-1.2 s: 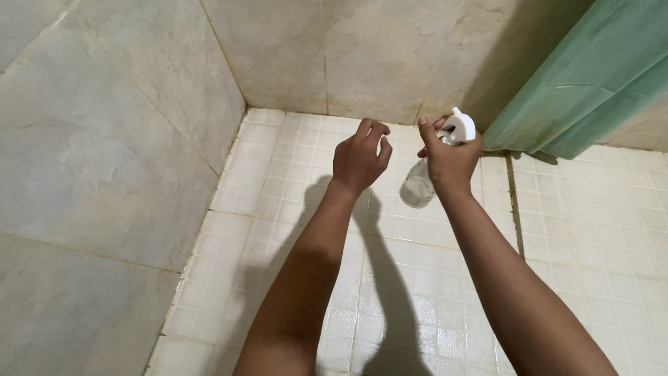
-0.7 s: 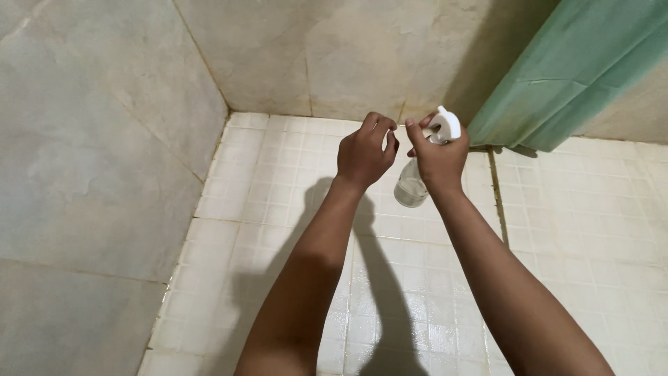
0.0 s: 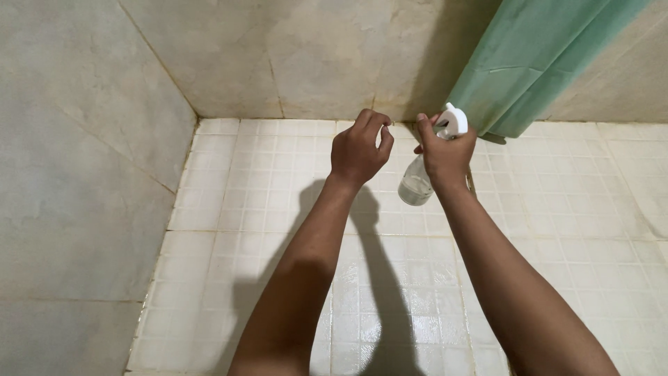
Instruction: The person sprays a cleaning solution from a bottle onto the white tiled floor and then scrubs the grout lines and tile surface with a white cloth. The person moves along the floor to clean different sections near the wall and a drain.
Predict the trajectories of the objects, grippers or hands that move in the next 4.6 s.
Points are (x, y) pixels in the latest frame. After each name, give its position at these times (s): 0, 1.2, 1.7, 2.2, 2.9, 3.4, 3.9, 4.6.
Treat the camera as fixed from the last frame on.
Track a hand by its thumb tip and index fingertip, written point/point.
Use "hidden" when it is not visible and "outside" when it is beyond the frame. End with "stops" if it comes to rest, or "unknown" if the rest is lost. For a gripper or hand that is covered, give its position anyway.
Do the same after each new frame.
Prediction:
clear spray bottle with white trigger: (433, 156) (429, 154) (421, 152) (420, 152) (413, 144) (405, 146) (404, 146) (398, 147)
left hand: (386, 129)/(387, 125) (379, 131)/(380, 127) (377, 131)/(377, 128) (378, 131)/(378, 128) (378, 132)/(376, 129) (371, 132)/(370, 129) (372, 133)/(371, 128) (358, 139)/(356, 135)
right hand: (422, 114)/(432, 123) (418, 114)/(430, 120) (406, 114)/(415, 118) (400, 116)/(410, 121) (387, 125)/(401, 124) (382, 133)/(396, 133) (378, 136)/(394, 136) (371, 132)/(385, 131)

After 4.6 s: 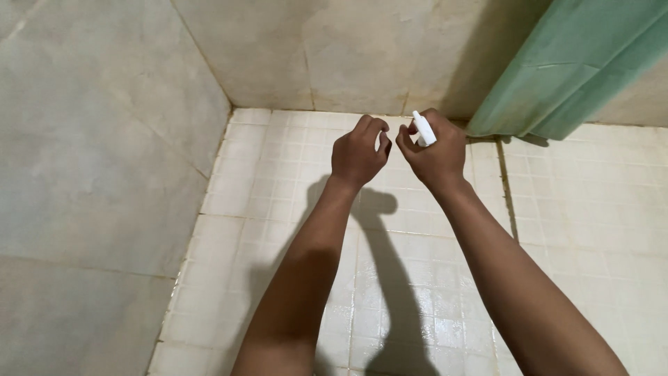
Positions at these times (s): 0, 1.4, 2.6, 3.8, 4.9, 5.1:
clear spray bottle with white trigger: (426, 144) (368, 135) (457, 143) (507, 132) (461, 125) (453, 126)
left hand: (384, 135)/(383, 130) (318, 116)/(318, 111) (416, 99)/(418, 93) (504, 151)/(499, 84) (468, 127)/(459, 94) (458, 128)/(453, 91)
right hand: (398, 129)/(413, 128) (336, 125)/(351, 119) (439, 106)/(452, 110) (518, 81)/(521, 74) (455, 109)/(470, 86) (466, 108)/(480, 86)

